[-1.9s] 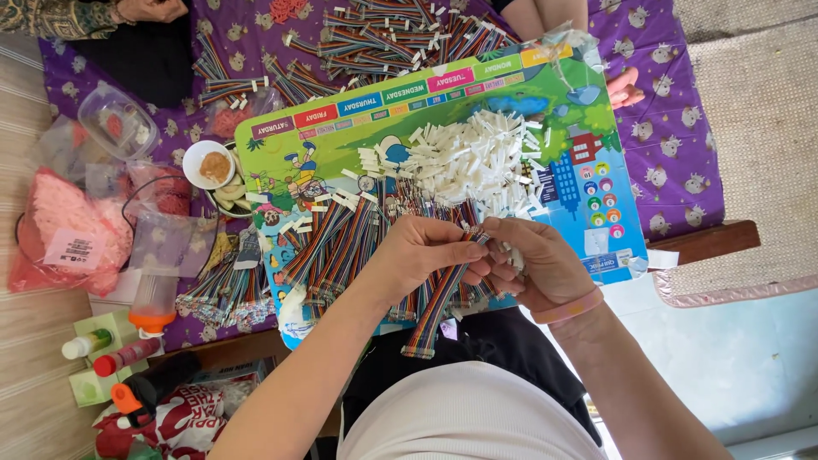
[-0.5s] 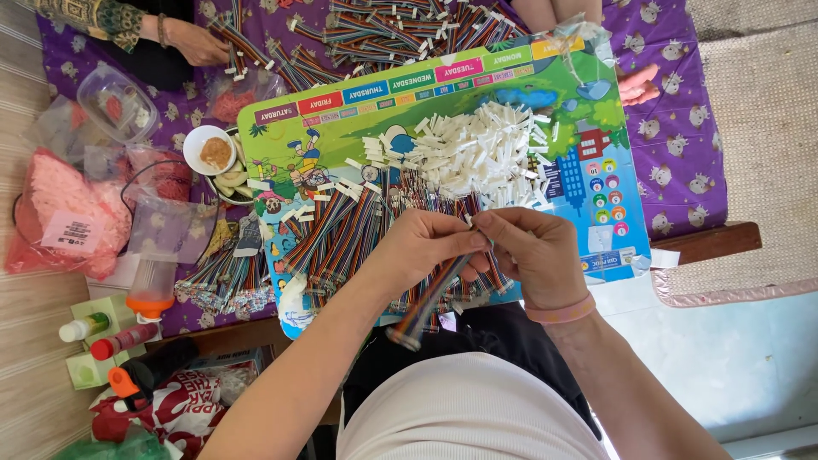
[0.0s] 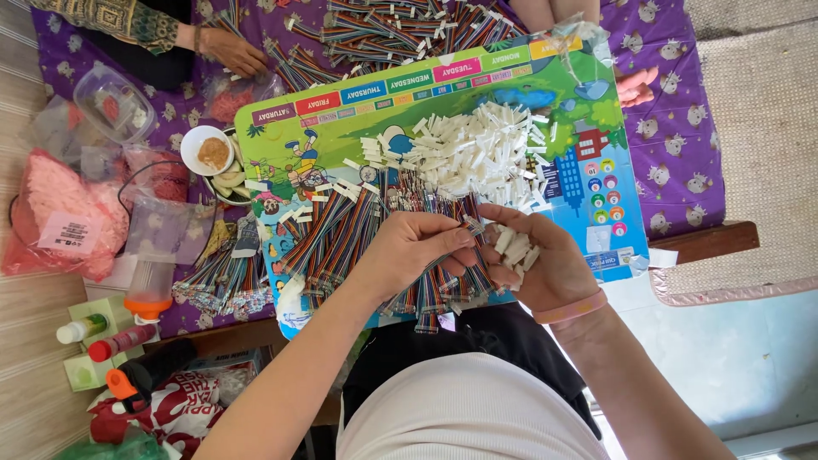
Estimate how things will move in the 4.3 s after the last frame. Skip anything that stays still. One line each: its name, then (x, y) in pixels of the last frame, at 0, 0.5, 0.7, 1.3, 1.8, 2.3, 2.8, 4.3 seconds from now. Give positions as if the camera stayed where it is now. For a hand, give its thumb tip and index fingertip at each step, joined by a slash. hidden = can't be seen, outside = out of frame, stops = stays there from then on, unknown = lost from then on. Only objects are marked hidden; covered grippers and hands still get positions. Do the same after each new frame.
rainbow ribbon cable: (432, 273) (421, 284) (419, 285) (425, 284) (419, 287) (421, 284) (416, 283) (411, 285)
handful of white plastic connectors: (515, 249) (519, 277) (517, 278) (521, 279) (535, 282) (542, 286) (540, 292) (538, 305)
small white plastic connector: hidden (477, 243) (474, 247) (486, 260) (489, 261) (493, 264) (489, 268) (484, 272)
left hand: (469, 238)/(477, 242) (481, 265)/(486, 269) (475, 269)/(479, 274) (487, 282)/(490, 288) (476, 283)/(477, 291) (478, 281)/(479, 289) (473, 279)/(476, 289) (467, 287)/(471, 291)
right hand: (512, 226)/(476, 212) (488, 252)/(474, 242) (487, 254)/(473, 250) (481, 247)/(475, 245) (499, 264)/(488, 262) (507, 269)/(493, 263) (503, 275)/(486, 264) (490, 278)/(481, 270)

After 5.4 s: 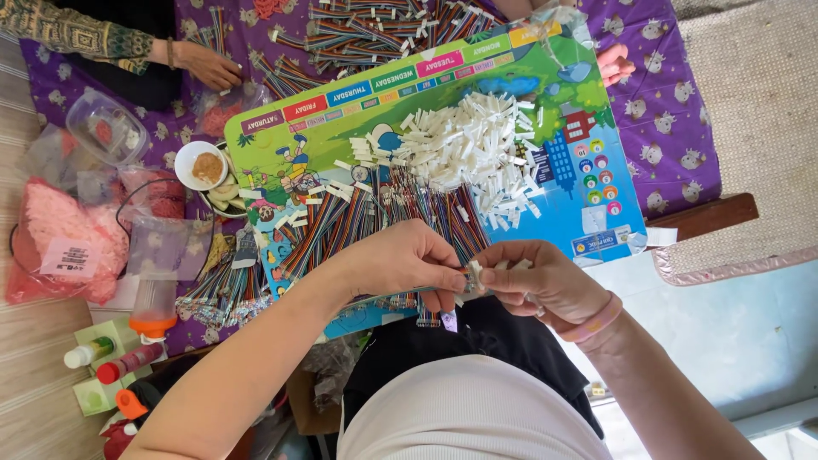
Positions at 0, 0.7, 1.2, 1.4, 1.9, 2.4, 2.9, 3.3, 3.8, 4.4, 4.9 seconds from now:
rainbow ribbon cable: (409, 293) (421, 296) (420, 301) (419, 298) (422, 284) (420, 285) (422, 279) (421, 278) (419, 278) (418, 282) (418, 288)
handful of white plastic connectors: (527, 286) hidden hidden hidden (532, 274) (545, 293) (549, 295) (549, 299) (550, 297) (537, 282) (527, 270)
small white plastic connector: (476, 273) (479, 258) (482, 247) (484, 249) (489, 253) (491, 267) (494, 260) (494, 264) (493, 269) (491, 270) (485, 269)
left hand: (462, 287)/(466, 296) (473, 260)/(479, 274) (481, 258)/(485, 272) (483, 262)/(488, 273) (481, 267)/(486, 272) (481, 281)/(487, 283) (479, 273)/(485, 279) (478, 277)/(481, 285) (479, 279)/(481, 286) (476, 281)/(478, 289) (474, 283)/(474, 292)
right hand: (480, 281)/(475, 278) (489, 252)/(478, 248) (495, 239)/(483, 245) (488, 236)/(482, 242) (493, 255)/(481, 224) (505, 273)/(489, 260) (501, 269)/(486, 257) (499, 272)/(485, 264) (504, 276)/(490, 262) (494, 274)/(486, 266) (483, 273)/(477, 270)

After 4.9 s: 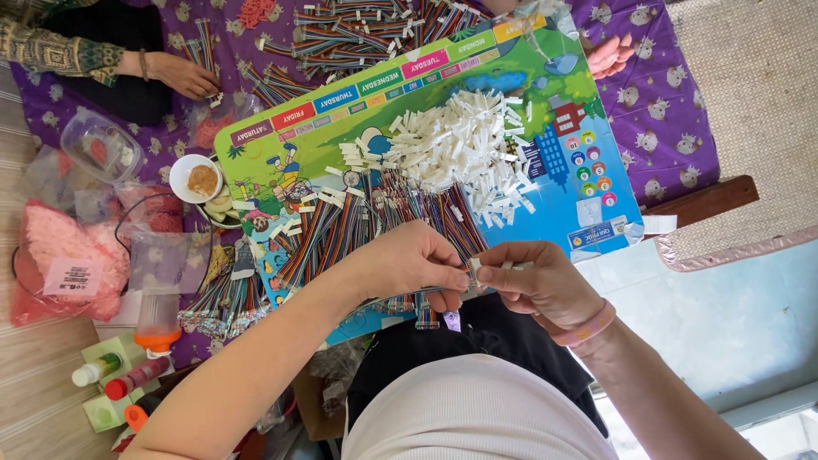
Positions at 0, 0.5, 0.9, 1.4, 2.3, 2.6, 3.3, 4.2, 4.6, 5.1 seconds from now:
rainbow ribbon cable: (409, 293) (413, 290) (416, 292) (430, 266) (305, 264) (306, 257) (306, 257) (306, 257) hidden hidden
rainbow ribbon cable: hidden hidden hidden hidden (475, 237) (475, 241) (456, 207) (455, 218) (456, 263) (458, 277)
handful of white plastic connectors: (519, 268) (520, 265) (517, 272) (515, 263) hidden hidden hidden hidden hidden (529, 218)
small white plastic connector: (476, 271) (478, 263) (474, 271) (481, 256) (309, 200) (307, 198) (307, 198) (307, 198) hidden hidden
left hand: (466, 285)/(467, 294) (462, 274)/(465, 290) (456, 282)/(464, 300) (463, 268)/(463, 289) (311, 212)/(289, 192) (405, 235)/(407, 226) (483, 229)/(490, 224) (457, 184)/(467, 181) (479, 208)/(487, 217) (486, 233)/(489, 248)
right hand: (475, 274)/(470, 271) (480, 269)/(475, 267) (476, 283)/(474, 275) (479, 262)/(476, 259) (500, 252)/(508, 257) (490, 267)/(505, 272) (481, 272)/(495, 287) (480, 281)/(501, 301) (506, 252)/(487, 260) (482, 219)/(488, 218)

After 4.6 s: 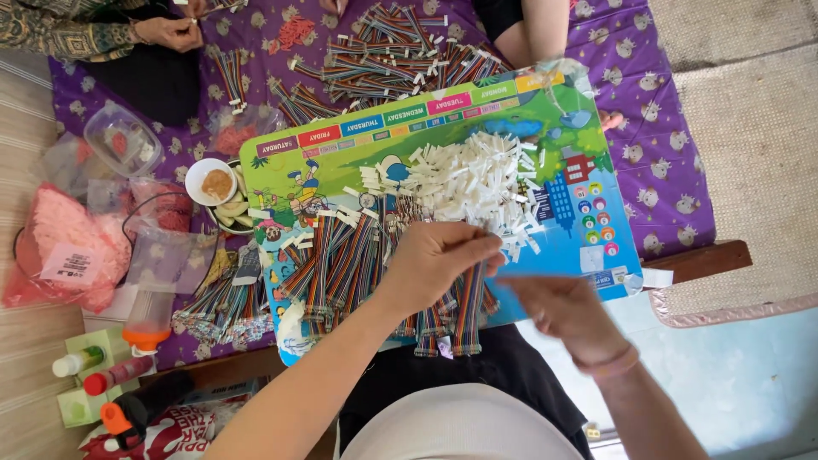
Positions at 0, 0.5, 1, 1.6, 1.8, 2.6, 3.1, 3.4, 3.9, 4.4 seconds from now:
rainbow ribbon cable: (470, 291) (468, 305) (470, 312) (472, 312) (469, 317) (456, 307) (447, 307) (439, 298) (432, 290) (429, 306)
handful of white plastic connectors: hidden (542, 255) (534, 257) hidden hidden (524, 278) (509, 275) (514, 277) (521, 279) (520, 308)
left hand: (497, 241)/(504, 251) (500, 266)/(501, 280) (508, 270)/(505, 286) (508, 275)/(511, 279) (509, 278)/(513, 277) (499, 276)/(501, 280) (493, 276)/(494, 278) (487, 260)/(492, 267) (474, 261)/(481, 264) (484, 296)/(489, 298)
right hand: (515, 285)/(496, 292) (496, 252)/(502, 251) (491, 257)/(491, 255) (499, 245)/(491, 245) (494, 247)/(487, 245) (494, 239)/(489, 250) (490, 237)/(489, 265) (491, 234)/(487, 243) (510, 253)/(494, 239) (485, 271)/(471, 270)

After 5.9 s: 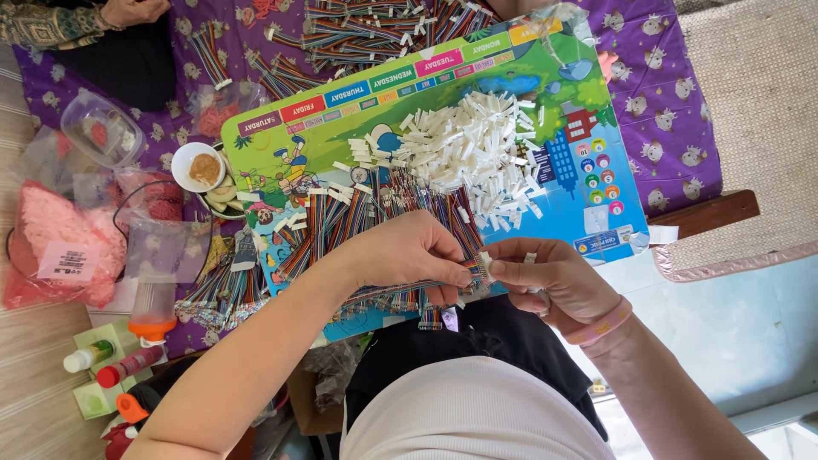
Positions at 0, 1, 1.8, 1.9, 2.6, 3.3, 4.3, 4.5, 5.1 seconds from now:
rainbow ribbon cable: (412, 285) (411, 285) (416, 273) (415, 270) (409, 255) (407, 257) (343, 250) (333, 238) hidden
handful of white plastic connectors: (537, 289) (518, 268) (517, 290) (516, 288) (522, 288) (516, 285) hidden hidden (549, 294)
small white plastic connector: (486, 264) (477, 261) (477, 251) (477, 248) (483, 252) (478, 249) hidden hidden hidden
left hand: (468, 283)/(470, 290) (457, 271)/(463, 290) (462, 254)/(448, 276) (463, 254)/(451, 276) (461, 261)/(460, 252) (469, 263)/(464, 255) (345, 214)/(344, 212) (352, 216)/(330, 190) (458, 262)/(454, 260)
right hand: (490, 270)/(481, 259) (477, 270)/(474, 260) (475, 256)/(471, 251) (476, 257)/(471, 249) (483, 255)/(475, 250) (481, 255)/(475, 251) (508, 238)/(509, 252) (479, 273)/(498, 268) (525, 264)/(505, 267)

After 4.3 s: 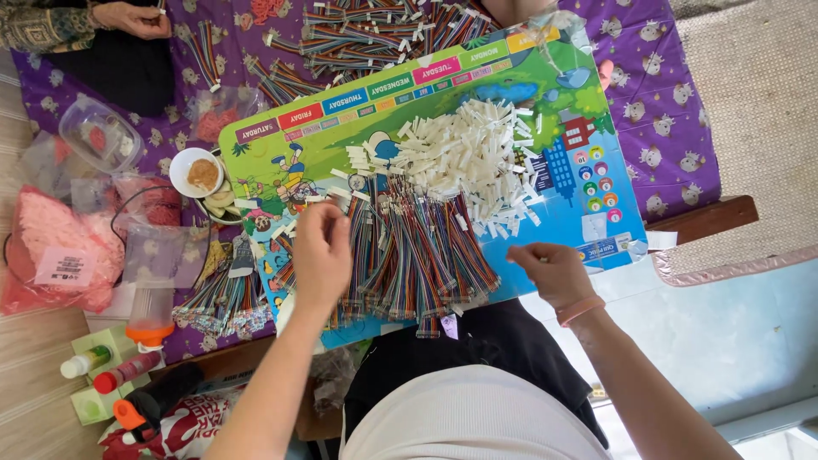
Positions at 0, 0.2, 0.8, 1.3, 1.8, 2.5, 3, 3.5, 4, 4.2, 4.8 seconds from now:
rainbow ribbon cable: hidden (472, 246) (481, 243) (498, 203) (483, 201) (474, 275) (475, 290) (465, 296) (454, 286) (451, 276) (450, 297)
handful of white plastic connectors: hidden hidden (549, 300) (542, 296) (527, 304) (560, 299) (548, 284) (536, 270) (537, 259) (535, 261) (525, 291)
left hand: (345, 220)/(344, 218) (352, 222)/(330, 196) (458, 267)/(454, 265) (502, 234)/(499, 236) (511, 244)/(516, 240) (507, 219)/(514, 226) (510, 256)/(520, 252) (506, 258)/(514, 255) (502, 247)/(504, 253) (491, 241)/(502, 244) (495, 269)/(501, 277)
right hand: (509, 244)/(509, 258) (479, 279)/(499, 273) (526, 270)/(506, 273) (524, 253)/(519, 285) (498, 277)/(516, 297) (516, 256)/(505, 271) (509, 222)/(504, 233) (511, 227)/(502, 240) (533, 219)/(505, 216) (530, 243)/(510, 229) (497, 254)/(482, 246)

